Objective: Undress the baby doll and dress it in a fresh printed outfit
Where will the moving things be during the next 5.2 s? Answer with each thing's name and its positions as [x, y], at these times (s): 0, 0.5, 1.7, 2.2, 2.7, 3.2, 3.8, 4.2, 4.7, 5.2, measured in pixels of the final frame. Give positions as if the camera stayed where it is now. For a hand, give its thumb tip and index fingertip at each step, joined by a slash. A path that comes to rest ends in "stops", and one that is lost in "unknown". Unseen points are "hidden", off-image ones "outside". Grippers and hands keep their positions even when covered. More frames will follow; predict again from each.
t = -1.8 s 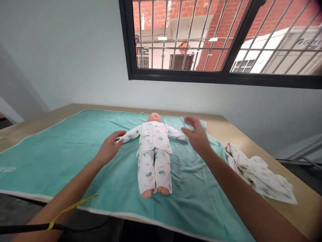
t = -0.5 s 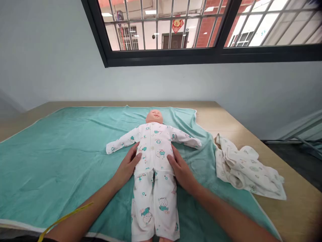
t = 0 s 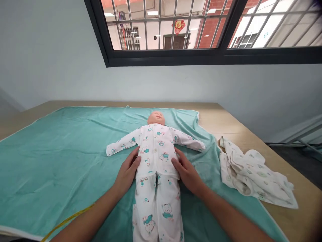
left hand: [140, 156]/[140, 147] [148, 126]/[152, 124] [154, 125]/[152, 128] [154, 124]/[153, 123] [152, 126]/[149, 120] [153, 125]/[150, 120] [152, 125]/[155, 123] [156, 128]/[155, 128] [152, 135]/[149, 138] [151, 136]/[151, 139]
right hand: [173, 158]/[172, 148] [162, 126]/[160, 127] [157, 123]/[153, 125] [157, 125]/[155, 125] [157, 124]/[154, 126] [157, 124]/[155, 127] [161, 122]/[159, 123] [162, 129]/[159, 127] [156, 137]/[163, 139] [157, 135]/[155, 136]

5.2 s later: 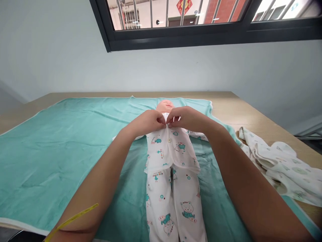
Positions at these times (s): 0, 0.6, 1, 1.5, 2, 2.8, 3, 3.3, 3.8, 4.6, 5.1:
left hand: [163, 127]/[163, 130] [167, 129]/[161, 131] [166, 128]/[163, 131] [167, 125]/[166, 128] [162, 126]/[163, 124] [166, 126]/[167, 129] [167, 125]/[168, 130] [167, 125]/[170, 130] [169, 127]/[170, 129] [164, 145]/[157, 147] [174, 146]/[163, 150]
right hand: [171, 125]/[168, 127] [171, 126]/[171, 130] [171, 125]/[173, 132] [173, 121]/[172, 126] [172, 123]/[164, 128] [172, 124]/[168, 127] [173, 124]/[169, 128] [171, 127]/[170, 128] [172, 127]/[172, 127] [178, 142]/[176, 144] [174, 141]/[174, 145]

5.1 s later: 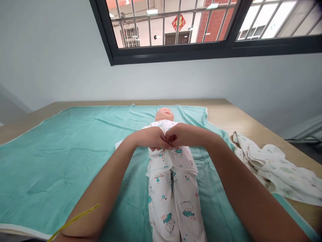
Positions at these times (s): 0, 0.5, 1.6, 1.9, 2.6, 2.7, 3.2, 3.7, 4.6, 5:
white printed baby shirt: [169, 148] [167, 142] stops
left hand: [173, 149]/[163, 152] [165, 145]/[167, 147] [166, 146]/[167, 148] [165, 146]/[166, 148] [164, 146]/[165, 149] [165, 146]/[165, 149] [164, 146]/[167, 147] stops
right hand: [172, 145]/[173, 149] [171, 149]/[168, 148] [170, 144]/[167, 145] [171, 146]/[167, 145] [173, 147]/[167, 148] [173, 148]/[167, 148] [174, 147]/[167, 148] [172, 147]/[168, 147] [174, 148]/[166, 150] [176, 148]/[168, 148]

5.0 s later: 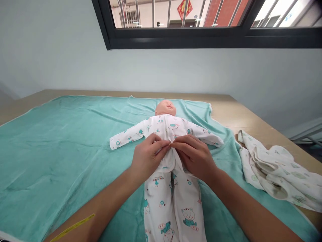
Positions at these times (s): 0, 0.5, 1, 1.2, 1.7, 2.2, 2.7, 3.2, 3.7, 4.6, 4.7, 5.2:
baby doll: [171, 167] [171, 167] [171, 167] [171, 167] [171, 167] [171, 167] [171, 167] [171, 167] [171, 167] [171, 167] [171, 167] [168, 155]
white printed baby shirt: [169, 138] [172, 140] [173, 141] [171, 142] [166, 139] [166, 139] [171, 141] [168, 139] [166, 140] [161, 141] [158, 141] [131, 142]
left hand: [168, 146]/[170, 144] [151, 137]/[154, 138] [153, 124]/[151, 122] [168, 122]/[159, 117] [142, 119]/[142, 121] [144, 121]/[143, 116] [138, 122]/[138, 128] [128, 127]/[129, 125] [133, 142]/[133, 127] [122, 137]/[124, 134] [118, 135]/[121, 134] [111, 130]/[112, 126]
right hand: [179, 147]/[170, 147] [189, 146]/[188, 144] [189, 127]/[184, 129] [172, 121]/[176, 128] [176, 118]/[177, 123] [183, 123]/[182, 127] [208, 127]/[209, 130] [206, 126]/[208, 128] [195, 142]/[194, 129] [195, 148]/[189, 140] [187, 143]/[179, 135] [145, 134]/[145, 139]

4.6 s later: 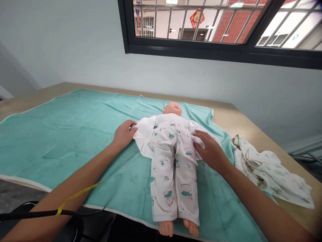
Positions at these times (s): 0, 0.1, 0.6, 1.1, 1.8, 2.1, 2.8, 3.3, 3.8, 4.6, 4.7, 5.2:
baby doll: [174, 151] [174, 151] [174, 145] [175, 146] [177, 145] [178, 146] [179, 144] [181, 142] [176, 144] stops
white printed baby shirt: [167, 134] [165, 135] [143, 133] [146, 135] [148, 134] [147, 134] [148, 132] [151, 135] [146, 135] [148, 138] [145, 135] [146, 134]
left hand: [135, 128]/[136, 126] [132, 126]/[134, 125] [128, 121]/[128, 117] [136, 130]/[137, 124] [137, 128]/[138, 126] [133, 128]/[134, 132] [130, 129]/[128, 134] [129, 130]/[126, 134] [130, 127]/[130, 130] [136, 131]/[134, 136] [132, 121]/[131, 125] [140, 128]/[134, 129]
right hand: [196, 142]/[191, 135] [189, 136]/[183, 130] [154, 127]/[154, 132] [153, 125]/[148, 121] [155, 126]/[153, 119] [160, 122]/[157, 118] [157, 119]/[157, 118] [165, 111]/[163, 106] [155, 119]/[154, 116] [155, 117]/[154, 113] [154, 117]/[154, 112] [152, 119]/[151, 115]

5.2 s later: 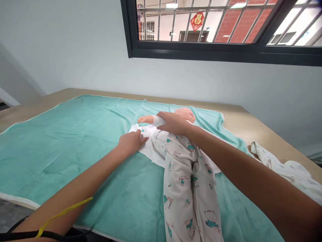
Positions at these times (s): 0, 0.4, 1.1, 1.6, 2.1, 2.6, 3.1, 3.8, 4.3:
baby doll: [188, 157] [189, 158] [186, 159] [182, 161] [189, 163] [181, 161] stops
white printed baby shirt: [153, 144] [152, 146] [152, 149] [155, 151] [186, 151] [208, 152] [214, 153] stops
left hand: [147, 137]/[140, 138] [140, 146]/[137, 146] [135, 131]/[135, 128] [130, 127]/[131, 126] [152, 131]/[151, 126] [205, 137]/[202, 137] [202, 135]/[200, 136] [200, 132]/[199, 133] [201, 133]/[199, 134]
right hand: [160, 127]/[159, 123] [160, 128]/[160, 124] [157, 131]/[158, 125] [156, 137]/[155, 131] [206, 125]/[202, 121] [208, 139]/[211, 144] [236, 147]/[235, 153] [212, 118]/[208, 115] [220, 119]/[217, 117]

